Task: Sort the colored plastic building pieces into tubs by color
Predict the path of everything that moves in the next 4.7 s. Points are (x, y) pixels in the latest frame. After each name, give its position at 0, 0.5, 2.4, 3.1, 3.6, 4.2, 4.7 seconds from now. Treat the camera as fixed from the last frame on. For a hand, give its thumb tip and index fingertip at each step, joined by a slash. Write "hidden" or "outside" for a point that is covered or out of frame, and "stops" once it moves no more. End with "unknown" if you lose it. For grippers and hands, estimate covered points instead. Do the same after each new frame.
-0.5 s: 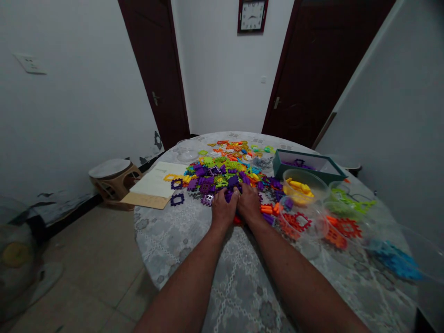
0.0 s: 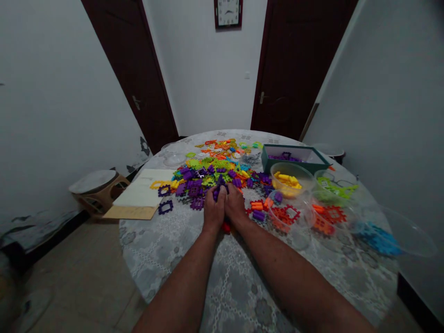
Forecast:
handful of mostly purple pieces: (221, 190) (211, 192) (213, 196) (209, 192) (210, 193) (215, 193) (213, 191)
small bunch of purple ridged pieces: hidden hidden (230, 192) (242, 189) (250, 186) (279, 149) hidden
left hand: (222, 189)/(220, 187) (212, 186)/(212, 185) (211, 189)/(207, 183) (205, 186)/(204, 179) (206, 185)/(207, 180) (210, 184)/(212, 182) (209, 184)/(212, 184)
right hand: (224, 188)/(222, 189) (218, 191)/(212, 192) (233, 185)/(230, 181) (244, 177)/(242, 177) (251, 169)/(248, 169) (283, 127)/(279, 132) (250, 149)/(251, 150)

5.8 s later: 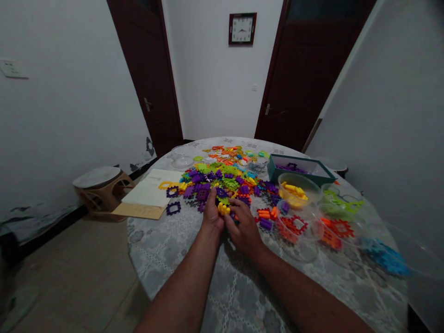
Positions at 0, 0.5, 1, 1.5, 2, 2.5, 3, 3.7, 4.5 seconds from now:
handful of mostly purple pieces: hidden (224, 199) (231, 204) (238, 216) (237, 211) (234, 209) (237, 208) (239, 215) (239, 220)
yellow ridged block: (223, 209) (245, 194) (286, 188) hidden hidden hidden hidden hidden hidden
lime green gear piece: hidden (226, 199) (233, 205) (240, 216) (241, 209) (241, 208) (261, 197) hidden hidden
right hand: (229, 216)/(225, 210) (251, 198)/(248, 199) (284, 187)/(281, 179) (246, 210)/(240, 200) (280, 182)/(275, 181) (250, 204)/(248, 198) (267, 198)/(264, 198) (307, 193)/(301, 186) (247, 218)/(244, 215)

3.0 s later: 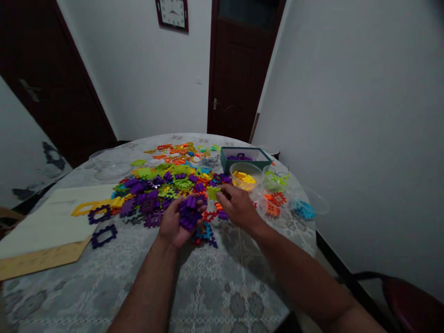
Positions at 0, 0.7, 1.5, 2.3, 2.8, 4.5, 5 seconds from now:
handful of mostly purple pieces: (190, 213) (194, 219) (193, 225) (184, 219) (181, 215) (239, 154) hidden
small bunch of purple pieces: hidden hidden (196, 210) (235, 156) hidden hidden hidden
left hand: (185, 199)/(195, 195) (189, 199)/(202, 200) (191, 197)/(203, 211) (180, 196)/(193, 199) (168, 197)/(184, 196) (172, 196)/(175, 199) (183, 200)/(184, 203)
right hand: (219, 193)/(216, 194) (251, 180)/(246, 175) (200, 220)/(197, 218) (235, 150)/(236, 153) (238, 153)/(238, 148) (240, 153)/(242, 153) (246, 151)/(247, 145)

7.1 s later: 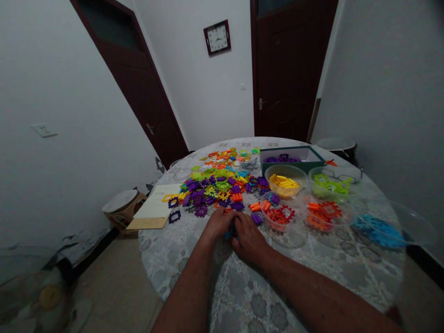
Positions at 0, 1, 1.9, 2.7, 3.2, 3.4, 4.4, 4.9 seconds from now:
blue toothed frame piece: hidden hidden (243, 217) (326, 193) hidden hidden hidden hidden
light blue square frame piece: hidden (224, 222) (225, 223) (228, 250) (228, 250) (227, 253) (391, 208) hidden
red building piece: hidden hidden (219, 210) (220, 208) (221, 208) (220, 209) (227, 214) (230, 223)
flat yellow toothed piece: hidden hidden hidden (225, 209) (225, 211) (225, 212) (232, 217) (236, 225)
left hand: (237, 211)/(232, 217) (226, 205)/(228, 208) (219, 204)/(224, 202) (219, 202)/(222, 200) (219, 202)/(220, 201) (220, 202)/(218, 202) (229, 210)/(229, 204) (234, 216)/(238, 207)
right hand: (237, 238)/(230, 220) (232, 229)/(225, 214) (241, 209)/(236, 196) (320, 195)/(309, 181) (279, 221)/(271, 210) (229, 261)/(218, 246) (372, 209)/(375, 195) (249, 215)/(239, 208)

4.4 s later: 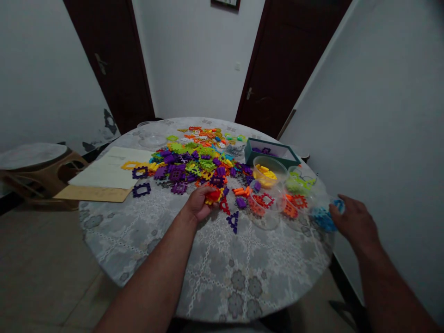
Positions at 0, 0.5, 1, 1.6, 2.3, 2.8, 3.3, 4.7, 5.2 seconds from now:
red building piece: (213, 195) (218, 205) (221, 201) (220, 192) (249, 185) hidden hidden hidden hidden
orange square piece: hidden hidden hidden (211, 192) (216, 194) (216, 194) (215, 194) (298, 181) hidden
flat yellow toothed piece: (218, 199) (224, 207) (226, 202) (225, 199) (224, 195) (226, 198) (230, 193) hidden hidden
left hand: (217, 191)/(216, 185) (224, 198)/(228, 189) (223, 197)/(229, 188) (213, 182)/(222, 183) (217, 186)/(224, 183) (217, 187)/(226, 183) (217, 187)/(224, 183) (208, 179)/(223, 182) (207, 177)/(224, 181)
right hand: (331, 204)/(334, 195) (247, 199)/(237, 190) (249, 168)/(243, 168) (229, 188)/(222, 180) (246, 191)/(245, 179) (236, 203)/(228, 195) (239, 194)/(233, 191) (303, 184)/(300, 181) (232, 205)/(226, 196)

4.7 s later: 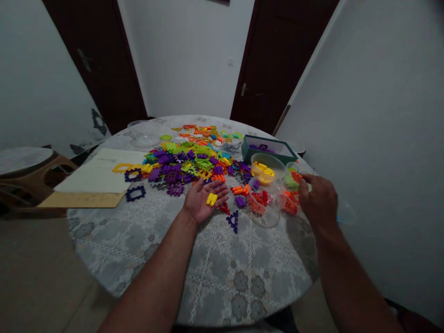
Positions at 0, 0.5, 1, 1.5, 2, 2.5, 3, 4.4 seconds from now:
small yellow connector piece: (212, 199) (213, 198) (226, 191) hidden hidden hidden hidden hidden
cluster of purple and red pieces: hidden hidden hidden (240, 169) (240, 169) (241, 169) (235, 173) (228, 216)
left hand: (205, 179)/(222, 181) (204, 177)/(223, 181) (207, 178)/(224, 181) (216, 183)/(222, 181) (243, 172)/(243, 168) (251, 172)/(246, 168) (244, 175)/(244, 169) (226, 238)/(217, 198)
right hand: (302, 180)/(300, 177) (232, 205)/(225, 196) (228, 194)/(225, 192) (251, 190)/(243, 185) (238, 234)/(230, 228) (232, 246)/(235, 242) (237, 235)/(235, 233) (250, 212)/(242, 202)

